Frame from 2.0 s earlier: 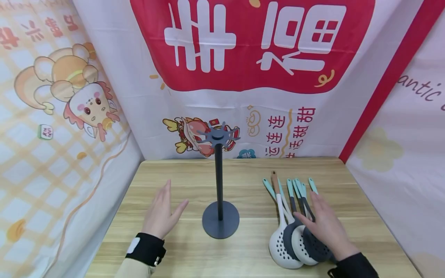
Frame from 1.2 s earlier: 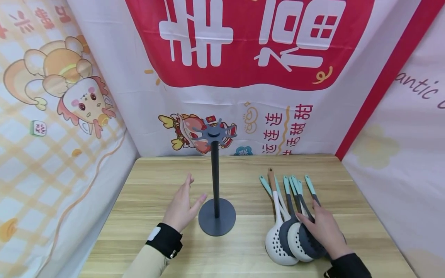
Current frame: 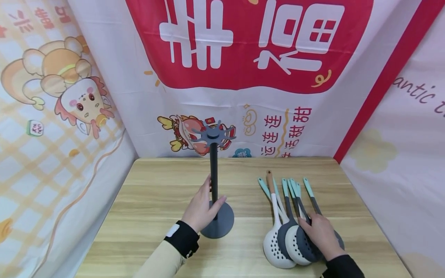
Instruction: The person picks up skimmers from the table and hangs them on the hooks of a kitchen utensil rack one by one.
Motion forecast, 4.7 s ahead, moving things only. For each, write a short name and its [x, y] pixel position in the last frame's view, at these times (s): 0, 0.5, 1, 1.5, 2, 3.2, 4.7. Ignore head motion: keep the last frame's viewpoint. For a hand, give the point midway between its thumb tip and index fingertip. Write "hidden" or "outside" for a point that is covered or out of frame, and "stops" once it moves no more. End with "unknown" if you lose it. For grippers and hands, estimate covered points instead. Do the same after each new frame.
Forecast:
dark gray skimmer with mint handle: [305, 215] [305, 215] [305, 215] [304, 215] [304, 215] [306, 213] [298, 204]
left hand: [215, 183] [216, 180] [216, 172] [215, 173] stops
right hand: [300, 218] [300, 216] [298, 219] [297, 217] [298, 216] [302, 213] [294, 203]

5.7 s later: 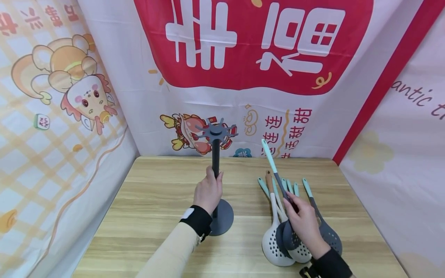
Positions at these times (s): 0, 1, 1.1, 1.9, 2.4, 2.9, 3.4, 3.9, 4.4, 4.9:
dark gray skimmer with mint handle: [286, 195] [272, 189] [272, 189] [266, 193] [265, 193] [263, 197] [260, 198] [251, 192] [243, 183] [239, 179]
right hand: [281, 195] [269, 194] [269, 194] [262, 198] [261, 200] [260, 201] [257, 201] [246, 196] [237, 190] [232, 187]

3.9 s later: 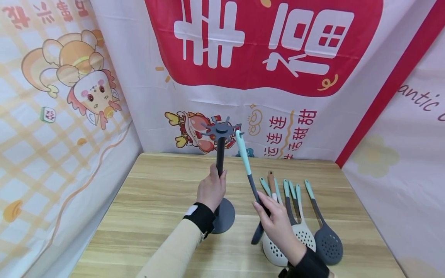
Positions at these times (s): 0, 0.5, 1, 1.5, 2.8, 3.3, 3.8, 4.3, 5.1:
dark gray skimmer with mint handle: [255, 192] [247, 183] [243, 178] [241, 177] [237, 176] [236, 176] [240, 178] stops
right hand: [250, 196] [241, 189] [236, 186] [232, 186] [228, 187] [227, 187] [232, 187] [233, 189] [240, 187]

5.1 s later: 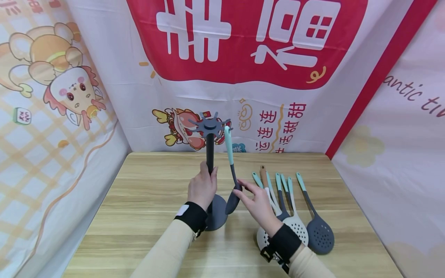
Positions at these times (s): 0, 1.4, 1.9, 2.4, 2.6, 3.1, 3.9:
dark gray skimmer with mint handle: [234, 172] [227, 167] stops
right hand: [232, 184] [287, 194] [286, 201] [287, 205] [289, 204] [291, 204] [294, 195]

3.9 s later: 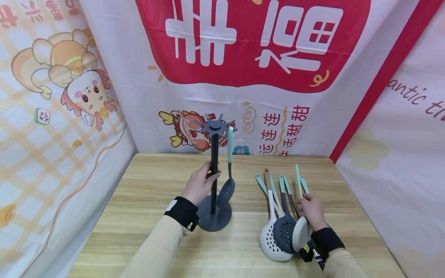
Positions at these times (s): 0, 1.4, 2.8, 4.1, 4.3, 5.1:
white skimmer with mint handle: [302, 205] [278, 178] [265, 181] [262, 181] stops
right hand: [297, 197] [272, 171] [258, 177] [255, 177] stops

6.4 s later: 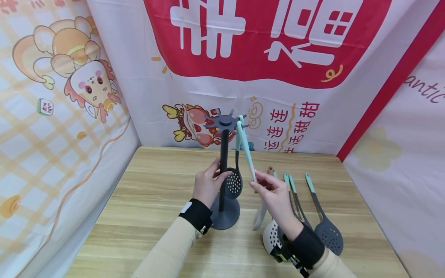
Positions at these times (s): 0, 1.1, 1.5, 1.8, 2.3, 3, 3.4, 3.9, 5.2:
white skimmer with mint handle: [254, 177] [247, 167] [244, 166] stops
right hand: [249, 176] [242, 169] [239, 168] [237, 168] [235, 170] [255, 178] [278, 185] [288, 192] [286, 203]

